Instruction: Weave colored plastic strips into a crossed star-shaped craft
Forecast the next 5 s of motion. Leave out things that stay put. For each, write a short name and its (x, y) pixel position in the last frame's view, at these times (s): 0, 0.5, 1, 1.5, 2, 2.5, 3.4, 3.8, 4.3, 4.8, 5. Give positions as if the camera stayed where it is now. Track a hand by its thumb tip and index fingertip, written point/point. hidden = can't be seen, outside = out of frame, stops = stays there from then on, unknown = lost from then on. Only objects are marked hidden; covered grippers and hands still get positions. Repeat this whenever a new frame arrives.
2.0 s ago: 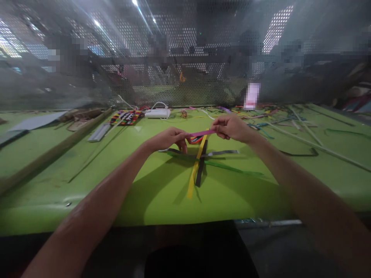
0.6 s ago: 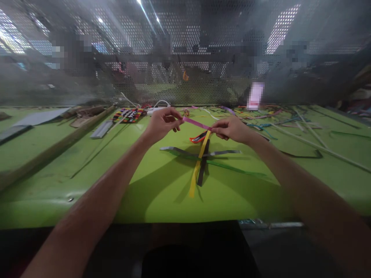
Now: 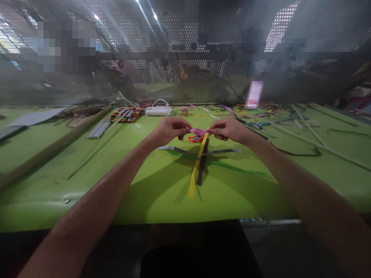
short pink plastic strip: (198, 131) (198, 120) (200, 126) (202, 129) (196, 136) (200, 145) (196, 135) (197, 132) (197, 123) (198, 130) (199, 128)
left hand: (195, 132)/(191, 131) (195, 134)/(189, 133) (195, 126)/(187, 126) (201, 136)/(191, 140) (188, 128)/(183, 137) (191, 129)/(182, 137) (197, 135)/(185, 139) (194, 134)/(186, 131) (198, 131)/(194, 123) (200, 136)/(194, 132) (199, 134)/(196, 132)
right hand: (204, 132)/(209, 136) (207, 128)/(213, 132) (205, 131)/(210, 135) (208, 127)/(213, 132) (204, 139)/(208, 142) (202, 144)/(199, 145) (203, 137)/(205, 143) (209, 134)/(207, 138) (209, 130)/(207, 135) (203, 132)/(200, 136) (204, 131)/(201, 135)

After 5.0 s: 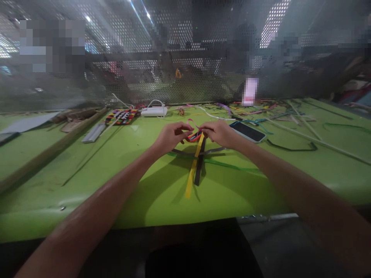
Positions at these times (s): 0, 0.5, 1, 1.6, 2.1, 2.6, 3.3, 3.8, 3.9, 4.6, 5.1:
left hand: (195, 133)/(192, 131) (198, 135)/(196, 131) (198, 136)/(201, 133) (197, 137)/(201, 136) (196, 137)/(199, 139) (198, 135)/(192, 129) (199, 134)/(194, 130) (201, 136)/(197, 132) (200, 135)/(195, 131) (198, 136)/(193, 123) (197, 130)/(191, 123)

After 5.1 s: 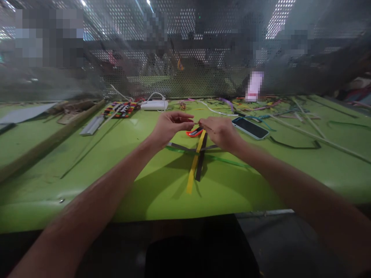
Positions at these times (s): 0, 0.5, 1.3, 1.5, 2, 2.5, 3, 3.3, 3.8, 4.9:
short pink plastic strip: (197, 123) (196, 123) (194, 122) (196, 122) (193, 122) (194, 125) (194, 118) (195, 116) (199, 115) (191, 129)
left hand: (199, 126)/(193, 118) (202, 126)/(194, 123) (197, 125)/(193, 117) (196, 123)/(193, 117) (192, 123)/(185, 121) (193, 125)/(184, 124) (195, 117)/(186, 117) (198, 123)/(188, 121) (197, 121)/(192, 124) (187, 123)/(190, 126)
right hand: (202, 125)/(198, 128) (200, 128)/(194, 126) (202, 125)/(199, 128) (202, 126)/(199, 129) (201, 125)/(201, 128) (203, 123)/(202, 127) (207, 115)/(197, 116) (203, 114)/(196, 115) (207, 112)/(202, 114) (190, 140)/(193, 141)

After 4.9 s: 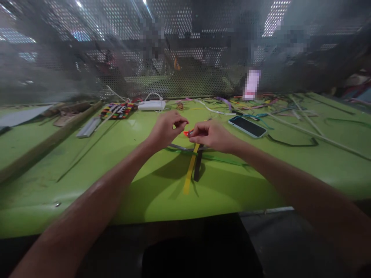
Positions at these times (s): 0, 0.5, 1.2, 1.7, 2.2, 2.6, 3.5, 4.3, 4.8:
short pink plastic strip: (189, 129) (194, 119) (194, 128) (198, 132) (198, 129) (193, 130) (229, 106) hidden hidden
left hand: (184, 123)/(187, 126) (184, 123)/(185, 126) (187, 129)/(189, 133) (197, 140)/(196, 146) (198, 137)/(196, 142) (189, 130)/(183, 136) (172, 118)/(171, 122) (167, 124)/(167, 127) (168, 123)/(168, 126)
right hand: (188, 140)/(190, 140) (202, 121)/(201, 125) (201, 126)/(196, 130) (198, 131)/(195, 133) (198, 127)/(194, 131) (196, 129)/(199, 134) (228, 108)/(227, 114) unknown

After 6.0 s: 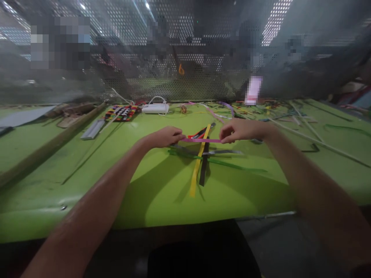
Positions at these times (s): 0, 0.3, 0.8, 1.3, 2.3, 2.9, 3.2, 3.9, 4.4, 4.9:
long pink plastic strip: (203, 141) (204, 145) (208, 144) (206, 147) (207, 150) hidden hidden hidden hidden hidden
left hand: (186, 137)/(176, 141) (187, 139)/(176, 142) (186, 139)/(176, 141) (187, 140)/(182, 142) (197, 149)/(196, 147) (198, 156)/(202, 157) stops
right hand: (220, 143)/(223, 144) (220, 145)/(223, 147) (220, 142)/(216, 145) (217, 147)/(217, 149) unknown

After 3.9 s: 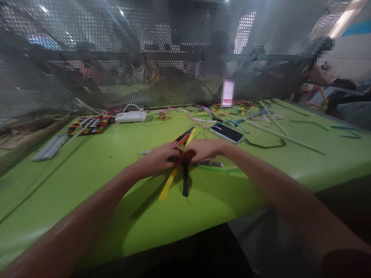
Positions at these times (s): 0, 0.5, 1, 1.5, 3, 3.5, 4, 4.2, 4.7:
long pink plastic strip: hidden hidden hidden hidden (190, 161) (187, 163) (189, 162) (192, 158) (175, 158)
yellow plastic strip: (178, 164) (178, 164) (178, 165) (177, 166) (179, 165) (174, 167) (176, 166) (179, 164) (170, 164)
black plastic strip: (185, 164) (185, 164) (183, 164) (181, 166) (183, 168) (178, 169) (180, 168) (183, 166) (174, 166)
green plastic strip: (198, 167) (199, 169) (199, 167) (198, 167) (199, 169) (194, 173) (196, 172) (198, 168) (198, 168)
blue plastic strip: (345, 128) (345, 128) (345, 128) (345, 128) (345, 128) (345, 128) (303, 109) (261, 118) (135, 119)
left hand: (178, 161)/(183, 163) (179, 162)/(184, 162) (179, 161)/(183, 161) (181, 162)/(185, 161) (182, 164)/(186, 162) (178, 166)/(182, 163) (181, 165)/(184, 163) (183, 155)/(185, 156) (159, 117)/(168, 120)
right hand: (194, 163)/(193, 161) (187, 169)/(191, 161) (183, 167)/(188, 162) (181, 167)/(187, 161) (209, 132)/(212, 136) unknown

